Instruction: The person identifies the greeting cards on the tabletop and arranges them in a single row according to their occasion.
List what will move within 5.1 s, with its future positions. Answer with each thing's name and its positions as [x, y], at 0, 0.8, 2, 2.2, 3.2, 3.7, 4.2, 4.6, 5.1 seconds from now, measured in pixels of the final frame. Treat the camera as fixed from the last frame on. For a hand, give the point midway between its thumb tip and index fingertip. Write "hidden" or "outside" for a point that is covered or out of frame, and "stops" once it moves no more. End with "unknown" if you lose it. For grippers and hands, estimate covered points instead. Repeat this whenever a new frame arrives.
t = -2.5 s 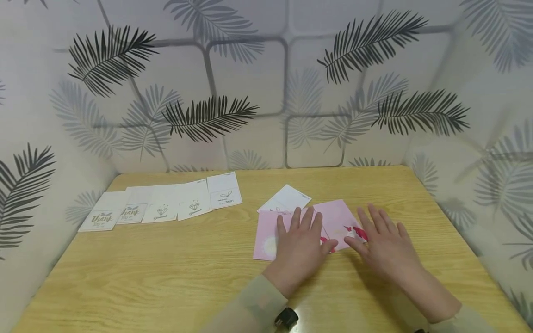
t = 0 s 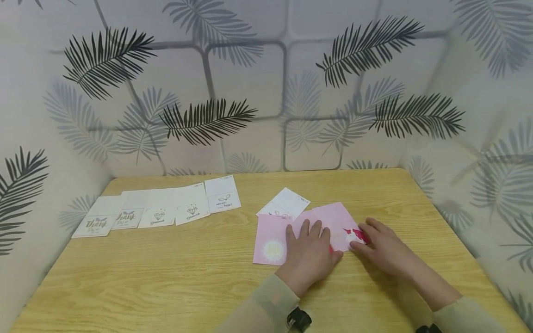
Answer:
pink unicorn card: [337, 227] [339, 226] [356, 211] [358, 210] [374, 204] [385, 202] [391, 198] stops
right hand: [349, 230] [352, 226] [370, 214] [373, 213] [388, 210] [398, 207] [403, 205] stops

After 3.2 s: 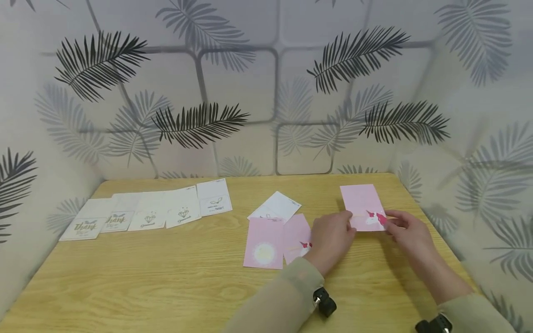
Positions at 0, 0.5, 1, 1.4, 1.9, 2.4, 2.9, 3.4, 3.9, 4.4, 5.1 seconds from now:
pink unicorn card: [363, 207] [374, 206] [380, 201] stops
left hand: [347, 220] [358, 217] [367, 218] [370, 222] [374, 225] [375, 226] [375, 226] [376, 226] [375, 222] [347, 212] [297, 213]
right hand: [377, 213] [387, 210] [393, 209] [393, 207] [393, 208] [388, 208] [388, 208] [388, 208] [391, 207] [377, 208] [337, 211]

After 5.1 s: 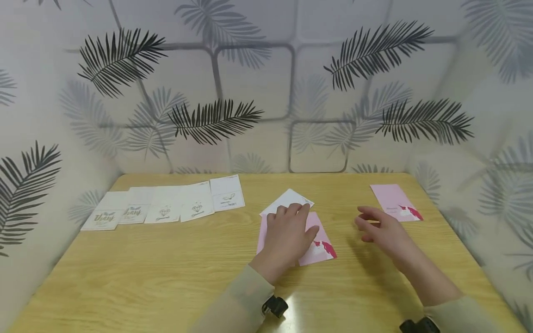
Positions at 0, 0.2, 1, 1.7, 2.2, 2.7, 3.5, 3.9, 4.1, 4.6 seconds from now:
pink unicorn card: [316, 240] [316, 240] [316, 240] [316, 240] [313, 236] [313, 237] [329, 233] [329, 221] [329, 217] [332, 214]
left hand: [310, 211] [304, 217] [295, 237] [295, 240] [295, 241] [294, 241] [300, 235] [310, 229] [312, 226] [314, 224]
right hand: [351, 211] [341, 214] [329, 219] [327, 219] [326, 221] [326, 228] [342, 227] [343, 219] [343, 216] [345, 213]

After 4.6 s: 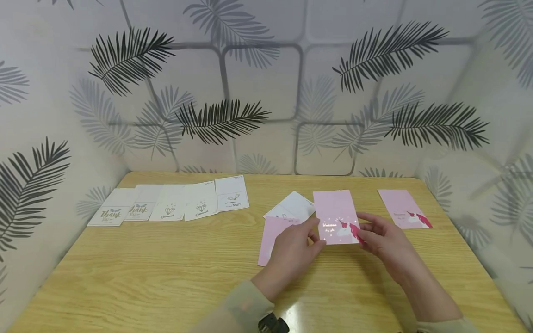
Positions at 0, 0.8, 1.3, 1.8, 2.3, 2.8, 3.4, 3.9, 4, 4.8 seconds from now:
pink unicorn card: [337, 217] [346, 214] [361, 212] [369, 209] stops
left hand: [319, 228] [330, 225] [345, 220] [355, 216] [356, 214] [357, 217] [354, 219] [355, 219] [354, 219] [322, 202]
right hand: [351, 217] [360, 217] [373, 215] [380, 214] [381, 217] [378, 219] [378, 219] [377, 219] [377, 218] [356, 214]

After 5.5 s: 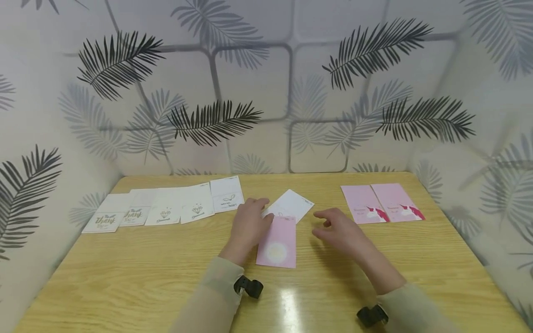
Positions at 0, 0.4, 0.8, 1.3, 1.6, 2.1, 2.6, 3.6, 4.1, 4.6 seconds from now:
pink card with white circle: [277, 240] [277, 240] [275, 241] [269, 241] [268, 242] [267, 243] [268, 242] [267, 242] [268, 234] [271, 226]
white card with gold heart: [287, 208] [287, 208] [282, 207] [273, 208] [271, 209] [269, 210] [268, 210] [266, 206] stops
left hand: [271, 205] [269, 211] [264, 218] [257, 220] [258, 221] [258, 222] [257, 223] [254, 217] [251, 207] [251, 199]
right hand: [310, 220] [295, 222] [289, 229] [281, 226] [283, 226] [281, 227] [280, 227] [280, 221] [285, 216] [290, 218]

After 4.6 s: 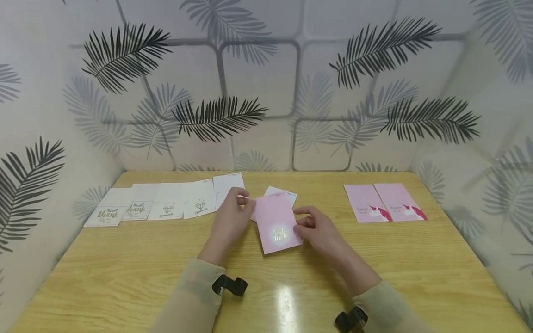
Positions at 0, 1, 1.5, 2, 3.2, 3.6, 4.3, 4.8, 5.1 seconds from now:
pink card with white circle: [277, 223] [311, 206] [325, 202] [330, 199] [332, 203] stops
left hand: [254, 196] [293, 208] [307, 205] [314, 203] [319, 207] [320, 207] [320, 211] stops
right hand: [294, 215] [326, 205] [338, 201] [344, 198] [343, 206] [342, 207] [344, 211] stops

